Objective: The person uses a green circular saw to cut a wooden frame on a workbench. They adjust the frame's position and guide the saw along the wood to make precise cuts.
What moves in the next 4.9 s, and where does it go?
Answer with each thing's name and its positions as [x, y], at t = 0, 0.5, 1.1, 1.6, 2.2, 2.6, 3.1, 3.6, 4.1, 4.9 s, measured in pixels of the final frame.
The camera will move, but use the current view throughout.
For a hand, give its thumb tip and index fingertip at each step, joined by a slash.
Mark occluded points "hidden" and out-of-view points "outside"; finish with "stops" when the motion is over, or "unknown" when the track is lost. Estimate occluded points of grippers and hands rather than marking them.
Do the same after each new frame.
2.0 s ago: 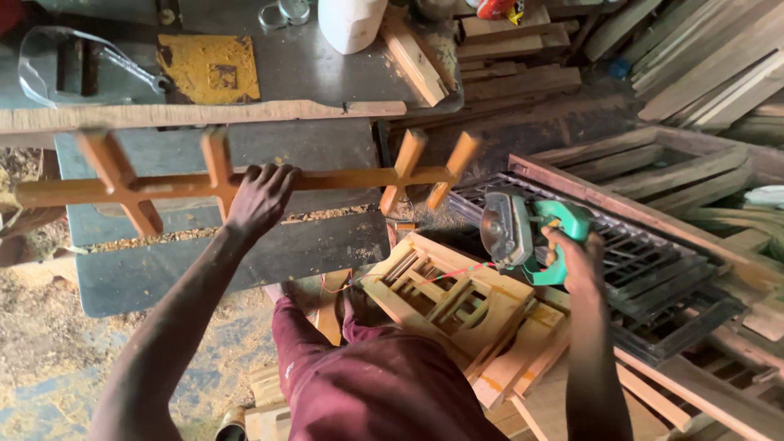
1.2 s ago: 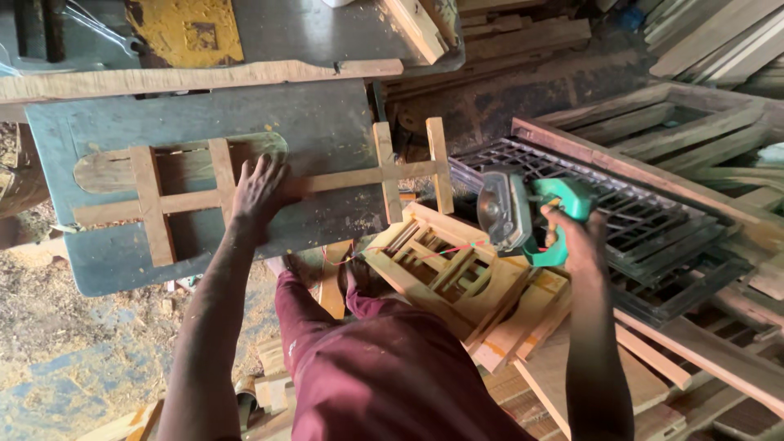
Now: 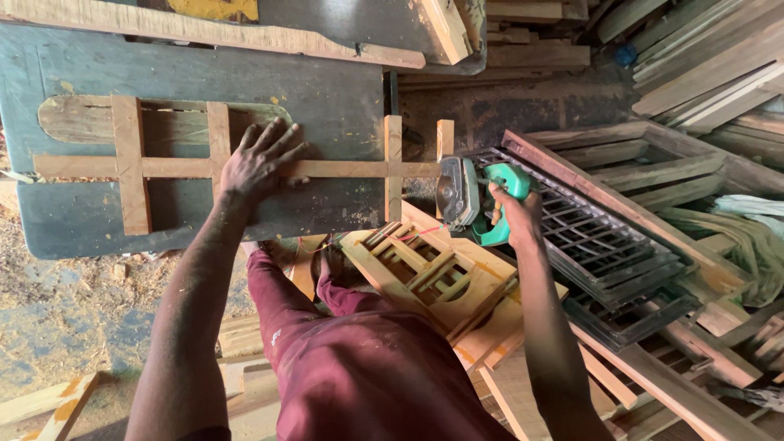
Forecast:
green circular saw: [480, 197] [475, 194] [511, 209] [500, 223] [468, 202] [466, 194] [465, 183] [468, 178] [494, 209] [461, 198]
wooden frame with crossbars: [245, 168] [240, 169] [249, 171] [280, 169] [264, 170] [263, 168] [260, 169] [261, 171] [276, 169] [266, 164]
left hand: [301, 180]/[308, 139] [298, 181]/[308, 142] [303, 179]/[293, 151] [320, 181]/[303, 143] [314, 180]/[295, 141] [315, 179]/[302, 148] [316, 179]/[307, 149] [316, 180]/[307, 148] [325, 175]/[315, 144] [296, 153]/[263, 115]
right hand: [491, 186]/[494, 186] [480, 194]/[486, 196] [526, 209]/[530, 208] [512, 217]/[516, 218] [479, 191]/[482, 195] [477, 181]/[479, 184] [472, 173]/[477, 172] [480, 174]/[484, 176] [509, 202]/[513, 202] [475, 187]/[478, 190]

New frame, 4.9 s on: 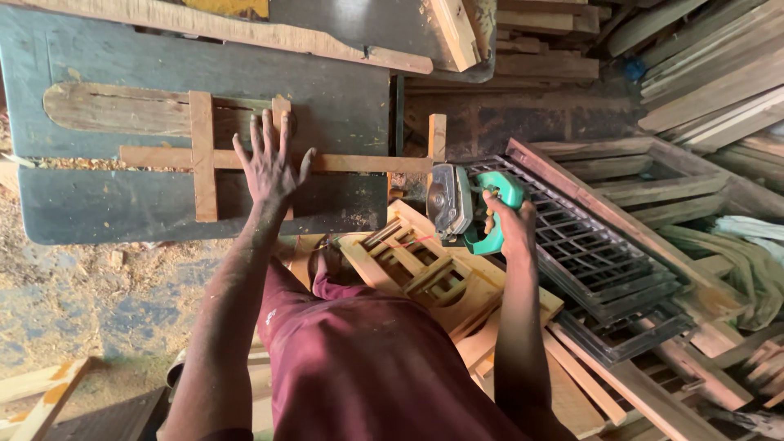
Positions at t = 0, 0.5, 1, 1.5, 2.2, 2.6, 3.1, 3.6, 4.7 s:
green circular saw: [472, 205] [471, 196] [471, 193] [469, 190] [472, 192] [501, 207] [516, 232] [519, 241] [467, 211]
wooden frame with crossbars: [282, 160] [279, 162] [278, 164] [275, 166] [266, 167] [272, 159] [317, 166] [399, 174] [384, 174]
left hand: [311, 151]/[282, 113] [314, 153]/[284, 114] [315, 156]/[286, 116] [314, 158]/[285, 119] [315, 157]/[284, 118] [302, 151]/[270, 114] [299, 178]/[309, 162] [357, 179]/[348, 135] [369, 168]/[348, 119]
right hand: [486, 194]/[489, 197] [487, 187]/[490, 189] [482, 188]/[486, 188] [476, 191]/[480, 194] [488, 190]/[495, 187] [520, 210]/[529, 211] [534, 233]/[543, 231] [538, 240]/[545, 236] [477, 205]/[481, 206]

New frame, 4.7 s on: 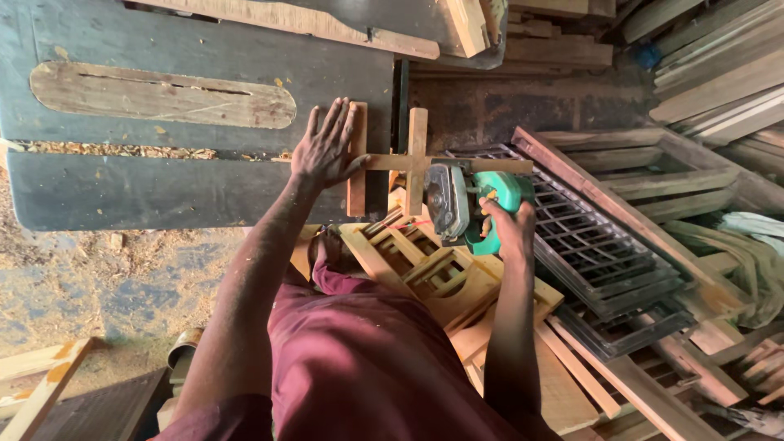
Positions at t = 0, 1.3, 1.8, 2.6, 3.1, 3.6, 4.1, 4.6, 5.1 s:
green circular saw: [472, 205] [470, 179] [489, 183] [483, 215] [464, 203] [468, 194] [473, 189] stops
left hand: [370, 156]/[349, 104] [362, 147]/[350, 106] [364, 148]/[350, 106] [350, 161]/[349, 140] [348, 160]/[347, 142] [354, 163]/[349, 147] [350, 162]/[351, 148] [355, 162]/[353, 150] [358, 163]/[359, 148]
right hand: [483, 199]/[487, 200] [477, 177]/[482, 176] [504, 185]/[510, 181] [499, 210]/[504, 212] [480, 197]/[483, 198] [481, 189]/[485, 190] stops

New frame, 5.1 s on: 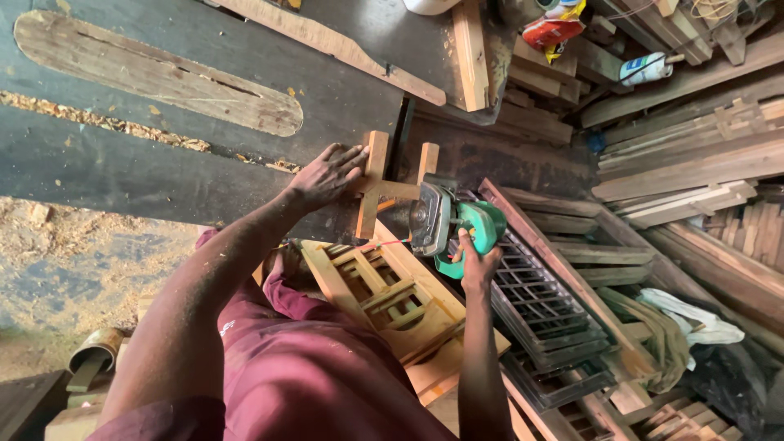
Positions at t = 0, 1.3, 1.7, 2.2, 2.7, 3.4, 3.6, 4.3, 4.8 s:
green circular saw: [454, 224] [463, 225] [462, 222] [463, 222] [460, 212] [486, 247] [490, 255] [472, 264] [478, 283]
wooden frame with crossbars: [381, 187] [385, 189] [385, 187] [385, 188] [374, 190] [363, 183] [364, 182] [380, 190] [383, 198]
left hand: [349, 181]/[352, 167] [352, 181]/[354, 168] [349, 179]/[355, 163] [355, 188]/[359, 163] [349, 185]/[355, 169] [348, 193]/[350, 161] [350, 194]/[342, 170] [365, 221]/[358, 207] [361, 206]/[365, 177]
right hand: [462, 231]/[466, 232] [477, 221]/[483, 214] [473, 221]/[479, 210] [473, 228]/[474, 228] [467, 223]/[471, 221] [501, 255]/[511, 254] [502, 264]/[514, 263] [487, 274]/[501, 279] [491, 290]/[503, 286]

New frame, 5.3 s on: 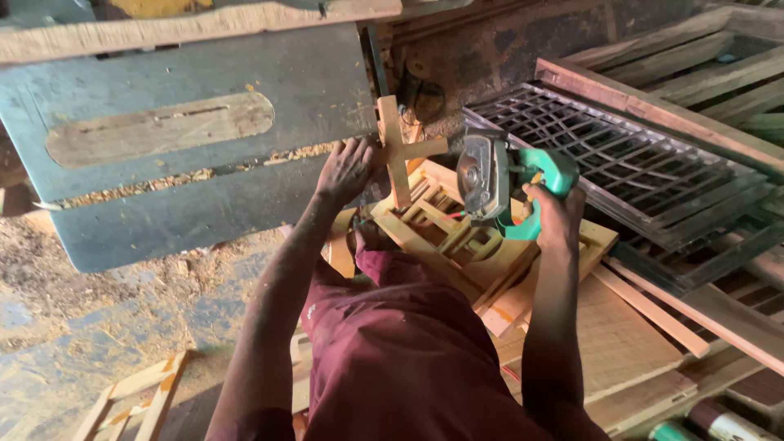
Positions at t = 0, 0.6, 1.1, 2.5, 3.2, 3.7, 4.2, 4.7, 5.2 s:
green circular saw: [510, 184] [471, 179] [459, 180] [449, 179] [447, 174] [445, 170] [464, 166] [511, 180] [524, 185]
wooden frame with crossbars: [394, 153] [386, 153] [386, 158] [393, 157] [394, 159] [394, 159] [394, 165] [387, 165] [371, 153]
left hand: [377, 168]/[366, 152] [373, 173]/[363, 150] [373, 170]/[364, 152] [375, 171]/[360, 156] [372, 175]/[361, 159] [371, 176]/[361, 158] [369, 178]/[361, 161] [351, 158]/[356, 139] [354, 165]/[357, 138]
right hand: [527, 185]/[535, 177] [485, 176]/[490, 175] [473, 177]/[477, 176] [463, 175]/[466, 174] [459, 174]/[464, 172] [455, 169]/[460, 170] [476, 171]/[481, 167] [530, 181]/[537, 173] [543, 188]/[555, 176]

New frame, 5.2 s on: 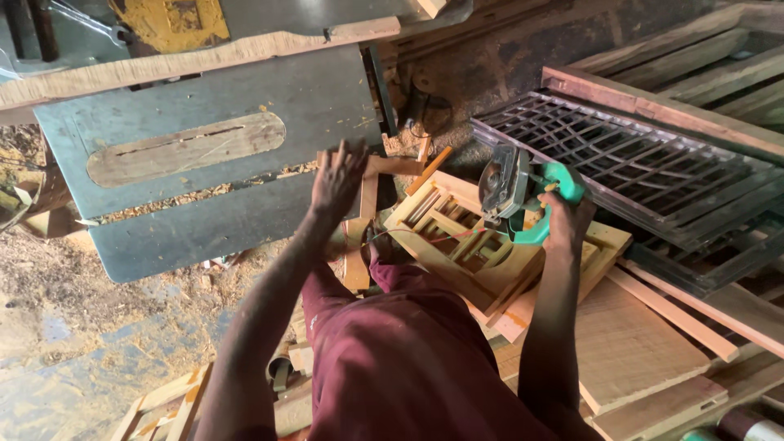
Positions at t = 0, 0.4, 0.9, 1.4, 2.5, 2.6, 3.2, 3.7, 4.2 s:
green circular saw: [524, 192] [524, 195] [508, 191] [482, 188] [440, 182] [440, 179] [439, 177] [441, 163] [487, 176]
wooden frame with crossbars: [372, 168] [377, 163] [386, 160] [383, 160] [380, 156] [383, 155] [386, 158] [391, 163] [387, 158]
left hand: [357, 180]/[358, 154] [383, 188]/[370, 178] [396, 201]/[378, 169] [381, 211]/[379, 175] [353, 202]/[374, 184] [356, 201]/[375, 183] [361, 204]/[383, 183] [371, 217]/[370, 214] [397, 212]/[387, 177]
right hand: [543, 194]/[555, 182] [541, 197]/[552, 183] [523, 191]/[534, 181] [494, 187]/[502, 181] [451, 181]/[456, 176] [451, 181]/[456, 177] [447, 178]/[451, 175] [451, 171]/[457, 166] [505, 175]/[515, 164]

